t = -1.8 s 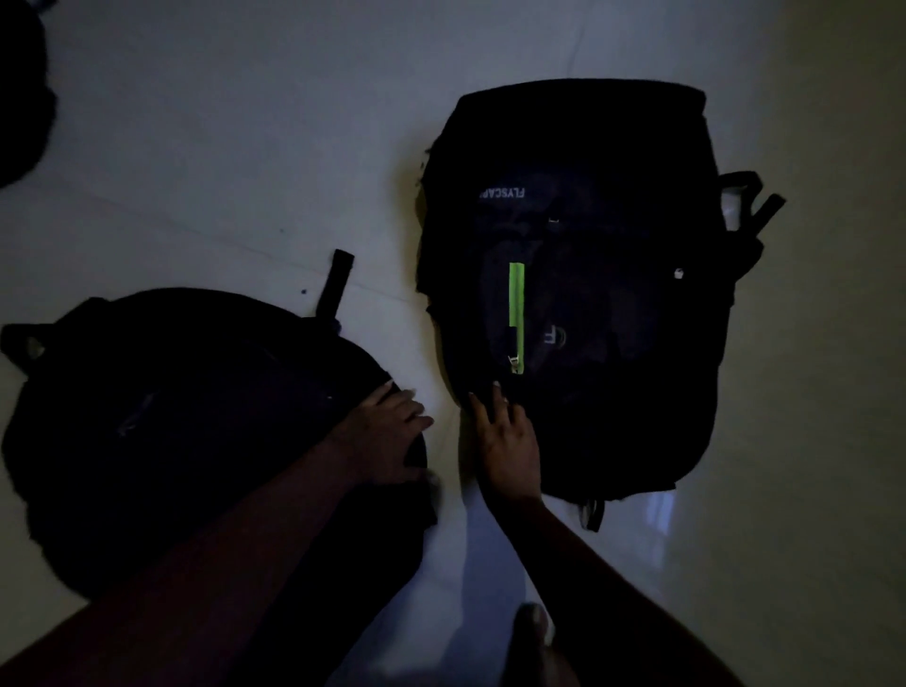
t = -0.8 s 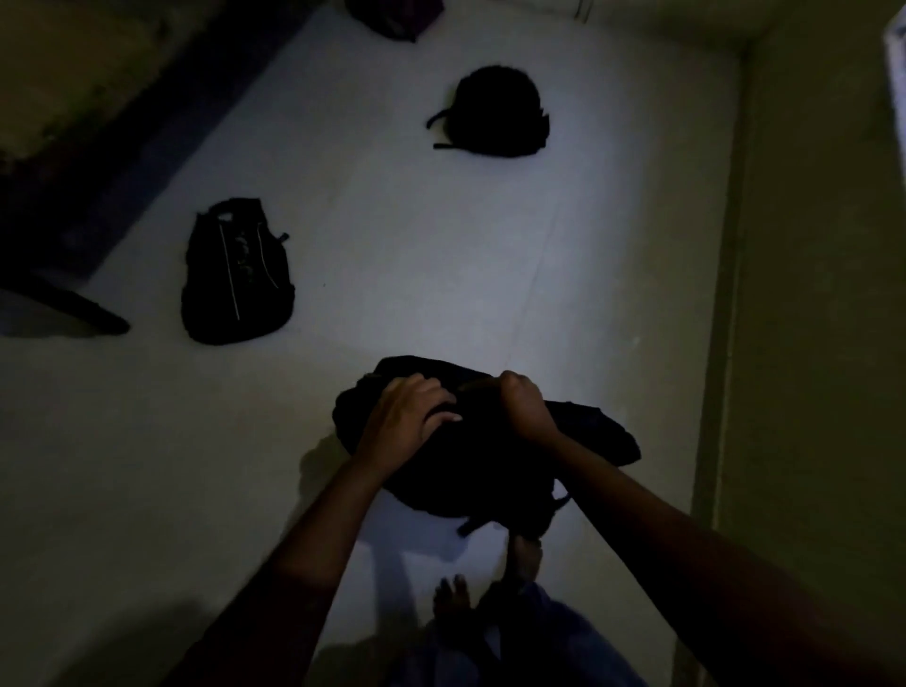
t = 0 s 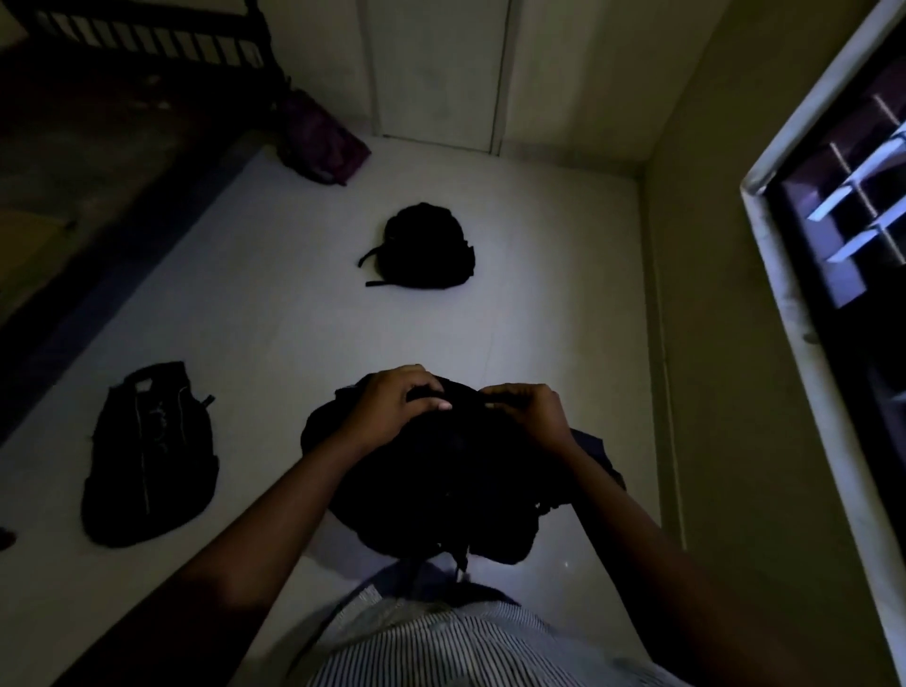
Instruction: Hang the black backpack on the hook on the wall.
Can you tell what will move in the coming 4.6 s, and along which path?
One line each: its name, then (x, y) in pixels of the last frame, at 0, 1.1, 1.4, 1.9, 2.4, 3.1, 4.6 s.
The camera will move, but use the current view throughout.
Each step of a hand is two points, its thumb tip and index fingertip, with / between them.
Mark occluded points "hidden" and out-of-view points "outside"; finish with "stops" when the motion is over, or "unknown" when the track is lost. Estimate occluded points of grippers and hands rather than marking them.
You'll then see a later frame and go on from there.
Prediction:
black backpack with grey piping: (403, 482) (567, 115) (585, 87) (543, 72) (516, 72) (526, 55) (527, 36)
black backpack with green zipper: (531, 489) (622, 154) (622, 94) (585, 46) stops
left hand: (448, 404)/(443, 396) (594, 128)/(593, 130) (612, 107)/(607, 112) (544, 110)/(561, 104) (541, 107)/(544, 112) (527, 104)/(557, 82) (575, 44)/(560, 70)
right hand: (489, 410)/(482, 398) (626, 160)/(619, 158) (599, 123)/(605, 116) (575, 98)/(581, 101) (550, 106)/(569, 100) (563, 95)/(559, 102) (547, 70)/(546, 86)

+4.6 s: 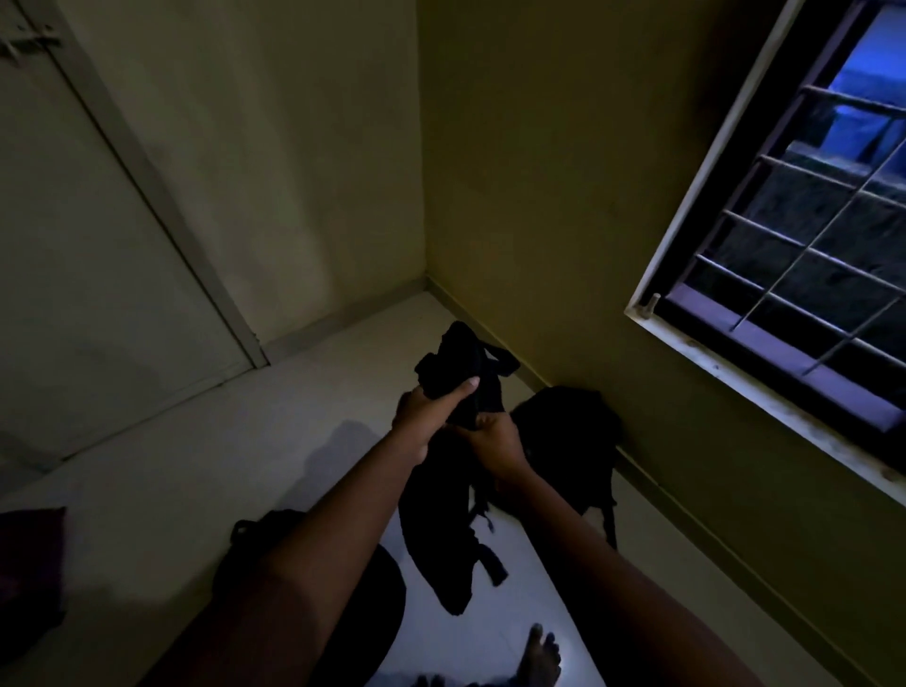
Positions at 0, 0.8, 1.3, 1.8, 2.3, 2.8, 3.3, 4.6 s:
black backpack with grey piping: (446, 482) (439, 496) (431, 541) (445, 475) (417, 297) (366, 78) outside outside
left hand: (475, 378)/(438, 388) (447, 444)/(436, 426) (431, 449)/(450, 424) (448, 347)/(455, 339) (397, 138)/(403, 141) outside outside outside
right hand: (444, 425)/(458, 445) (474, 422)/(464, 425) (433, 440)/(426, 461) (464, 346)/(460, 372) (439, 142)/(437, 143) outside outside outside

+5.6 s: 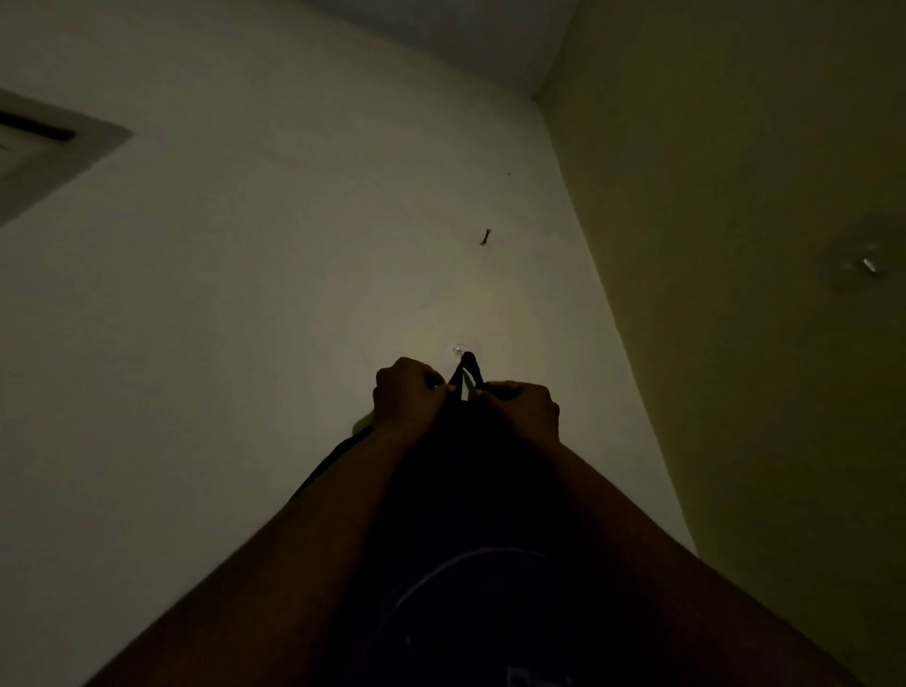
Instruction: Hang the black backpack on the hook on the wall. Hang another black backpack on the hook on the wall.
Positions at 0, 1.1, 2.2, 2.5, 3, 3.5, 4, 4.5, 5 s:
black backpack with grey piping: (467, 581) outside hidden hidden hidden hidden hidden hidden hidden

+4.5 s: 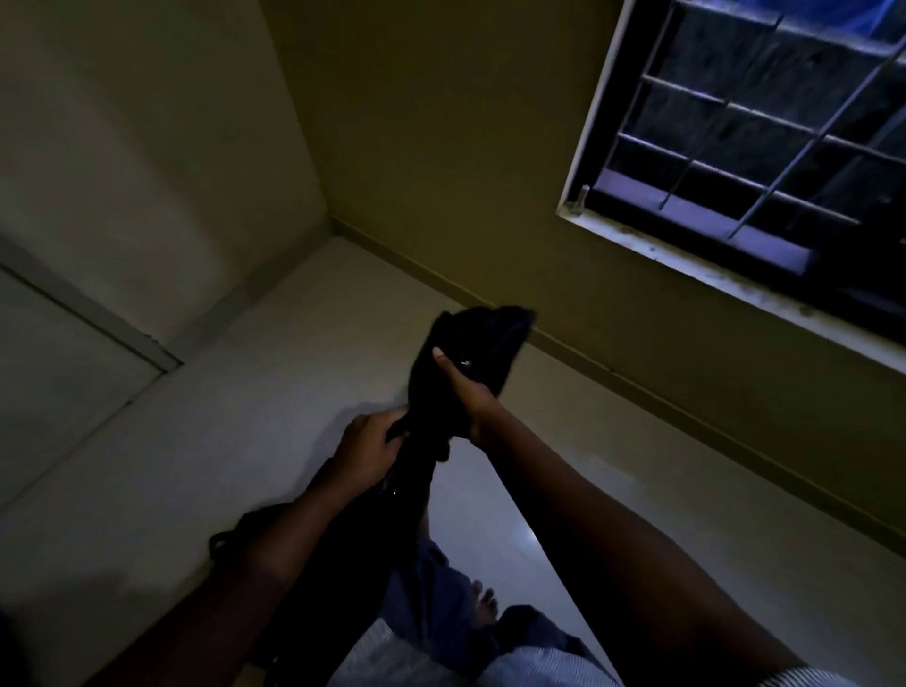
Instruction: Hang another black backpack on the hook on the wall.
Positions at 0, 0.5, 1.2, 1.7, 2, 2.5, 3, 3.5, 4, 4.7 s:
black backpack with green zipper: (418, 446) (431, 445) (443, 403) (498, 419) (497, 400) (415, 410) (487, 394) (467, 226) (266, 6) outside
left hand: (407, 430)/(420, 406) (479, 350)/(430, 337) (465, 373)/(460, 375) (490, 304)/(447, 314) (470, 331)/(427, 325) (457, 329)/(420, 300) (459, 262)/(470, 227) (430, 19)/(429, 25) outside outside
right hand: (432, 359)/(437, 381) (454, 394)/(461, 421) (526, 320)/(516, 329) (492, 376)/(491, 372) (505, 383)/(496, 359) (447, 296)/(450, 308) (482, 268)/(480, 267) (441, 7)/(447, 21) outside outside

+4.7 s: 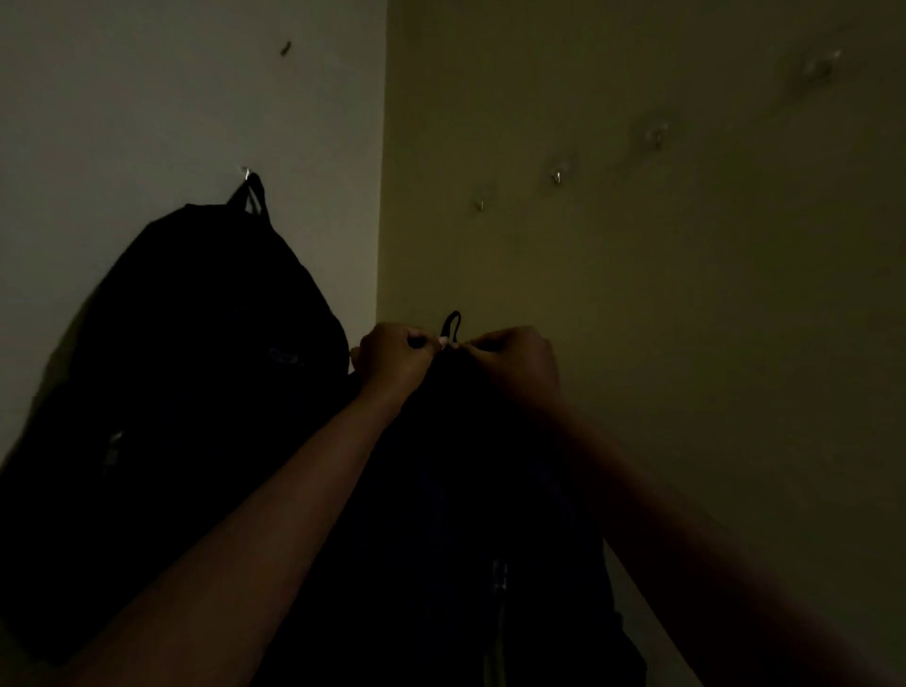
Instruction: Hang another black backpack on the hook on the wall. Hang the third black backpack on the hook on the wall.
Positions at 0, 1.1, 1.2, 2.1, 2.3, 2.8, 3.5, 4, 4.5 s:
black backpack with green zipper: (453, 552) (502, 314) (506, 312) (492, 363) (479, 379) (431, 397) stops
left hand: (445, 336)/(441, 341) (465, 208)/(469, 211) (469, 206)/(472, 207) (444, 247)/(448, 239) (429, 275)/(440, 270) (418, 466)/(460, 460) unknown
right hand: (461, 343)/(463, 351) (486, 217)/(491, 233) (487, 209)/(494, 227) (481, 236)/(491, 231) (477, 253)/(488, 253) (519, 492)/(557, 504) unknown

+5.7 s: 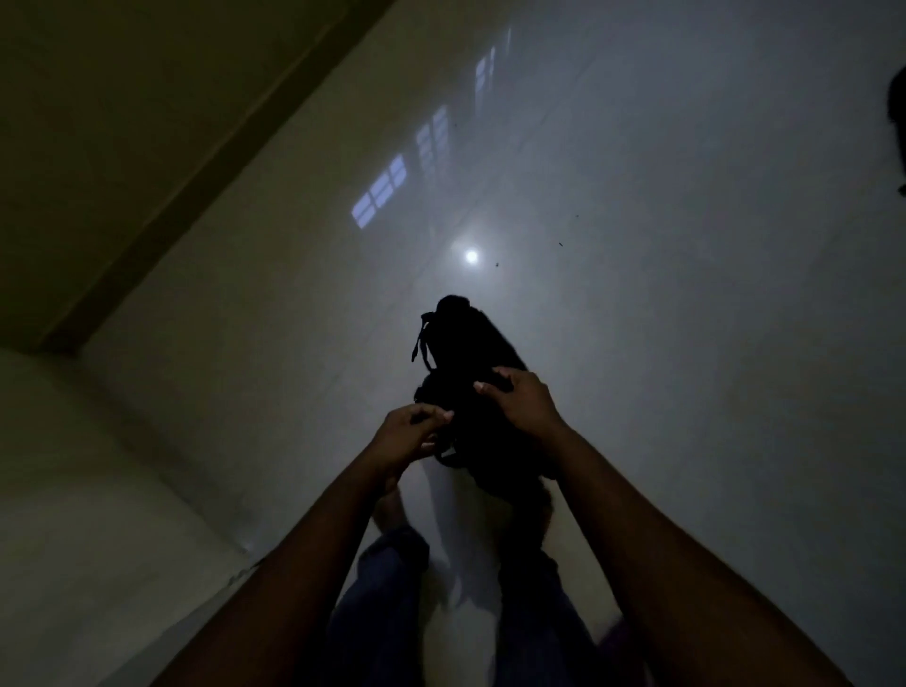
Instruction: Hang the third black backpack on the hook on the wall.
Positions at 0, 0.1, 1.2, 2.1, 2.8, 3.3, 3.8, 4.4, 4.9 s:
black backpack with maroon patch: (478, 397) (459, 438) (132, 503) outside hidden hidden hidden hidden hidden
left hand: (449, 416)/(454, 425) (435, 427)/(442, 443) outside unknown
right hand: (474, 387)/(478, 379) (458, 403)/(465, 393) outside unknown

